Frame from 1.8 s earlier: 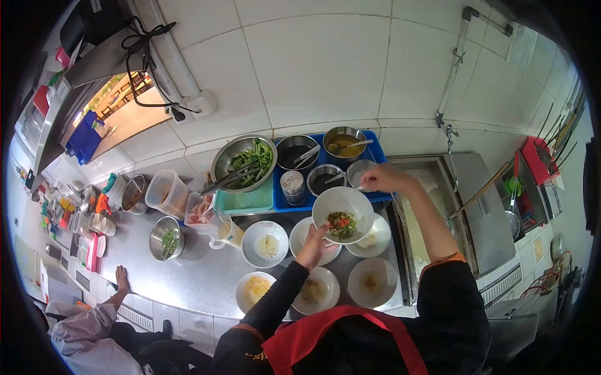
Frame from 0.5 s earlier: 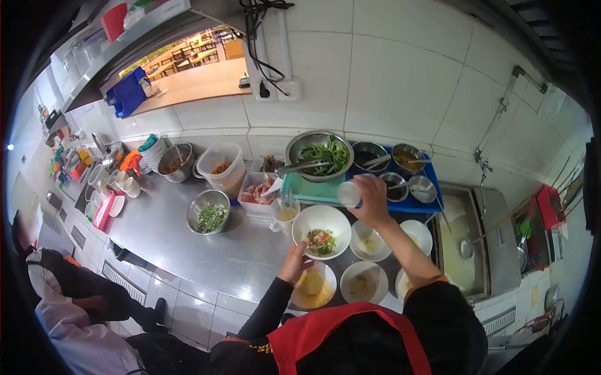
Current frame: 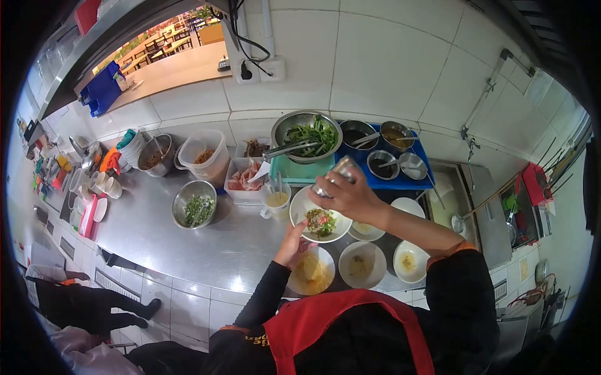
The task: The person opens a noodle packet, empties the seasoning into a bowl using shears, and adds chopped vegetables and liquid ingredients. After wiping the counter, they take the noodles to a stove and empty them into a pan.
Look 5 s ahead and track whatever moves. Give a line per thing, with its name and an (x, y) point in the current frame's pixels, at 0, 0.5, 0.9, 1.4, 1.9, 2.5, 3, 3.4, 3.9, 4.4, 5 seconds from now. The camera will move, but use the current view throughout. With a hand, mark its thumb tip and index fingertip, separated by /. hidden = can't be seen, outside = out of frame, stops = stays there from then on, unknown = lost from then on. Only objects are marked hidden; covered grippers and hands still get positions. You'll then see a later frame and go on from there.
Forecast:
white bowl of chopped vegetables: (320, 215) (318, 214) (314, 216) (260, 238) outside outside hidden hidden hidden hidden hidden
metal seasoning shaker: (335, 178) (333, 176) (330, 183) (352, 155) hidden hidden hidden hidden hidden hidden hidden
left hand: (305, 221)/(306, 218) (300, 221)/(303, 216) (295, 223)/(299, 218) (246, 258)/(247, 244) outside outside unknown
right hand: (329, 200)/(316, 195) (330, 193)/(313, 188) (326, 200)/(309, 190) (344, 164)/(358, 143) (276, 216)/(272, 205) outside outside outside (315, 370)/(317, 364) outside (265, 369)/(265, 366)

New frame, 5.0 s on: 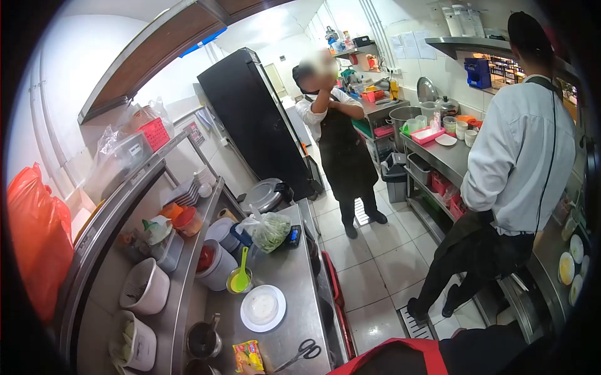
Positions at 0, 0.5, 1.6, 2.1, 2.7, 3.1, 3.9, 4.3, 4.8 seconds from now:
yellow noodle packet: (248, 357) (265, 346) (364, 324) (367, 309) (457, 323) hidden hidden hidden hidden
left hand: (237, 356)/(236, 354) (257, 348)/(252, 342) (356, 323)/(353, 314) (354, 318)/(351, 307) (442, 328)/(448, 318) unknown
right hand: (450, 342)/(449, 341) (393, 334)/(394, 331) (375, 325)/(367, 320) (380, 313)/(370, 307) (454, 338)/(456, 327) unknown

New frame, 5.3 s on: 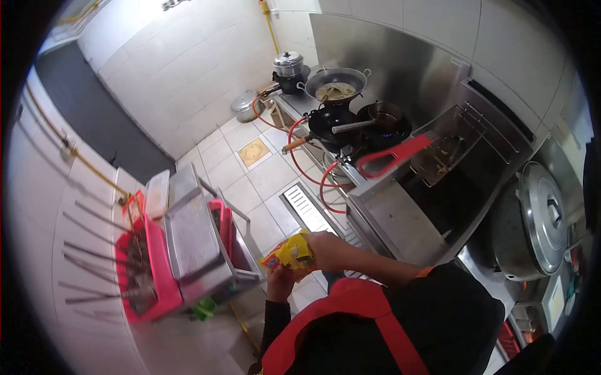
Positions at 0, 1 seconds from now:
yellow noodle packet: (291, 256) (316, 92)
left hand: (279, 266)/(284, 244) (307, 88)/(318, 91)
right hand: (304, 265)/(301, 243) (327, 93)/(330, 87)

